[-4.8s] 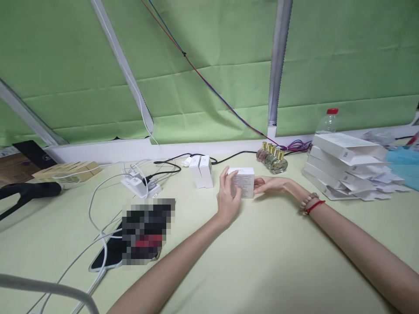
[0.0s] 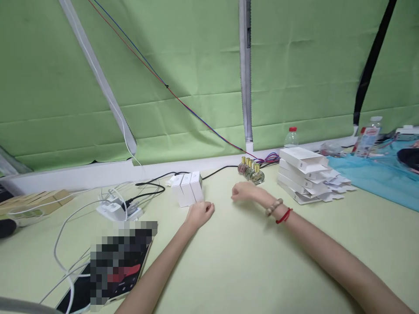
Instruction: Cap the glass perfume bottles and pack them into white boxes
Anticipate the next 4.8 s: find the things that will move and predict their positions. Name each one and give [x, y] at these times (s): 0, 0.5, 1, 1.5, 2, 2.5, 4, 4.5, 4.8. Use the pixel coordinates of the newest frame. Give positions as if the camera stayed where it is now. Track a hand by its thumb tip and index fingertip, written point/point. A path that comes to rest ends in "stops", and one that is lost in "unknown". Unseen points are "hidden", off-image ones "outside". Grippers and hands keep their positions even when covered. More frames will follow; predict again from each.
open white printed carton: [302, 158] [298, 157] [237, 193] [219, 202] [221, 205] [218, 206] [224, 203] stops
open white printed carton: [302, 168] [302, 168] [302, 168] [302, 168] [302, 168] [302, 168] [314, 175] [304, 190] [297, 201]
left hand: [212, 205]/[207, 216] [213, 205]/[208, 216] [214, 205]/[208, 215] [218, 210]/[218, 206] [219, 209]/[220, 203] [211, 207]/[212, 208] stops
right hand: [232, 196]/[235, 198] [284, 157]/[301, 146] [238, 200]/[229, 184] [218, 213]/[214, 198] [221, 212]/[220, 203] [226, 217]/[223, 217] [337, 175]/[335, 174] unknown

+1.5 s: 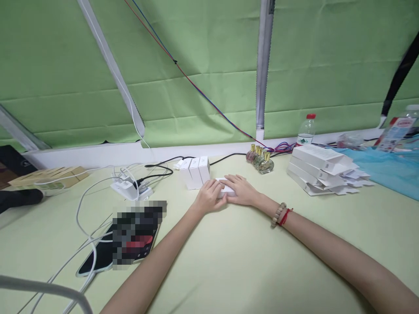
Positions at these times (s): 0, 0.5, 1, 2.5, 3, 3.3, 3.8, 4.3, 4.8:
open white printed carton: [317, 156] [317, 156] [317, 156] [328, 166] [316, 180] [307, 191] [290, 211] [296, 224] [280, 210]
left hand: [224, 194]/[224, 190] [225, 193]/[226, 188] [218, 191]/[218, 192] stops
right hand: [225, 197]/[220, 183] [227, 196]/[227, 188] [232, 201]/[229, 201] [355, 167]/[351, 166] unknown

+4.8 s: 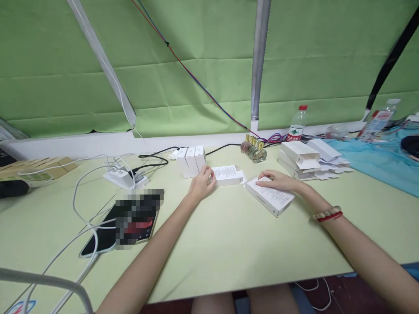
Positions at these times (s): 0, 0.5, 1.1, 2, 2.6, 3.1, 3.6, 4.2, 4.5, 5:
open white printed carton: [270, 194] [271, 175] [272, 177] [260, 174] [317, 136] [306, 143] stops
right hand: [257, 183]/[258, 183] [269, 162]/[270, 166] [270, 159]/[267, 160] [270, 167]/[270, 166] [321, 141]/[335, 140] [317, 151]/[322, 143] [324, 154]/[324, 142] [320, 153]/[322, 146] [324, 153]/[325, 146] [294, 153]/[296, 153]

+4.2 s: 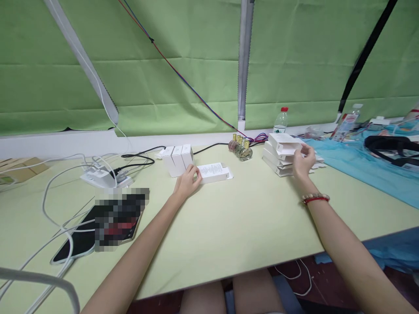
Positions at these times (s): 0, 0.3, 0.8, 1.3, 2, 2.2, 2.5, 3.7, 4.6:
right hand: [298, 152]/[299, 146] [301, 151]/[302, 146] [275, 152]/[277, 152] [273, 153]/[274, 158] [284, 152]/[286, 158] [283, 154]/[285, 157] [283, 155]/[285, 156] [283, 154]/[284, 152] unknown

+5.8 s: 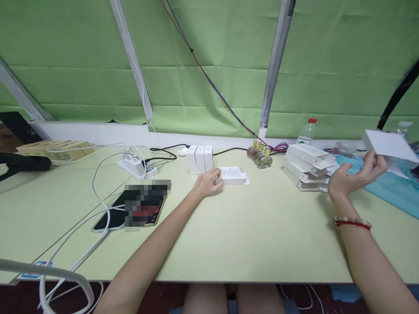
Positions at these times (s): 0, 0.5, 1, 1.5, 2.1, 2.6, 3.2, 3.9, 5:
plain white cardboard insert: [390, 147] [270, 174] [248, 179] [243, 178] stops
left hand: [219, 180]/[220, 178] [221, 183]/[225, 177] [232, 189]/[232, 179] [232, 186]/[229, 179] [227, 181]/[231, 170] [227, 180]/[234, 172] [222, 179]/[234, 171] [227, 179]/[228, 164] [222, 177]/[230, 163]
right hand: [346, 166]/[369, 148] [290, 169]/[281, 166] [257, 183]/[254, 178] [254, 185]/[253, 177] [249, 186]/[249, 177] [246, 186]/[251, 168] [258, 180]/[247, 173] [253, 183]/[248, 179] [252, 181]/[248, 178]

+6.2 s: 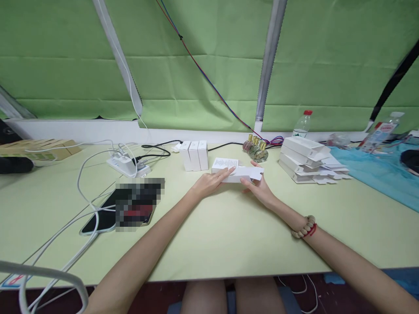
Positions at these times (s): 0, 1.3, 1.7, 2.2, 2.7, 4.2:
open white printed carton: [225, 165] [227, 169] [230, 167] [232, 163] [236, 164] [230, 173]
plain white cardboard insert: [242, 174] [259, 167] [258, 164] [261, 162] [265, 161] [254, 169]
left hand: [223, 180]/[233, 168] [225, 180]/[222, 165] [222, 181]/[224, 162] [221, 178]/[226, 167] [221, 180]/[229, 175] [226, 180]/[228, 169]
right hand: [242, 179]/[253, 159] [269, 162]/[264, 164] [267, 162]/[265, 163] [269, 160]/[269, 163] [272, 159]/[269, 160] [250, 172]/[262, 154]

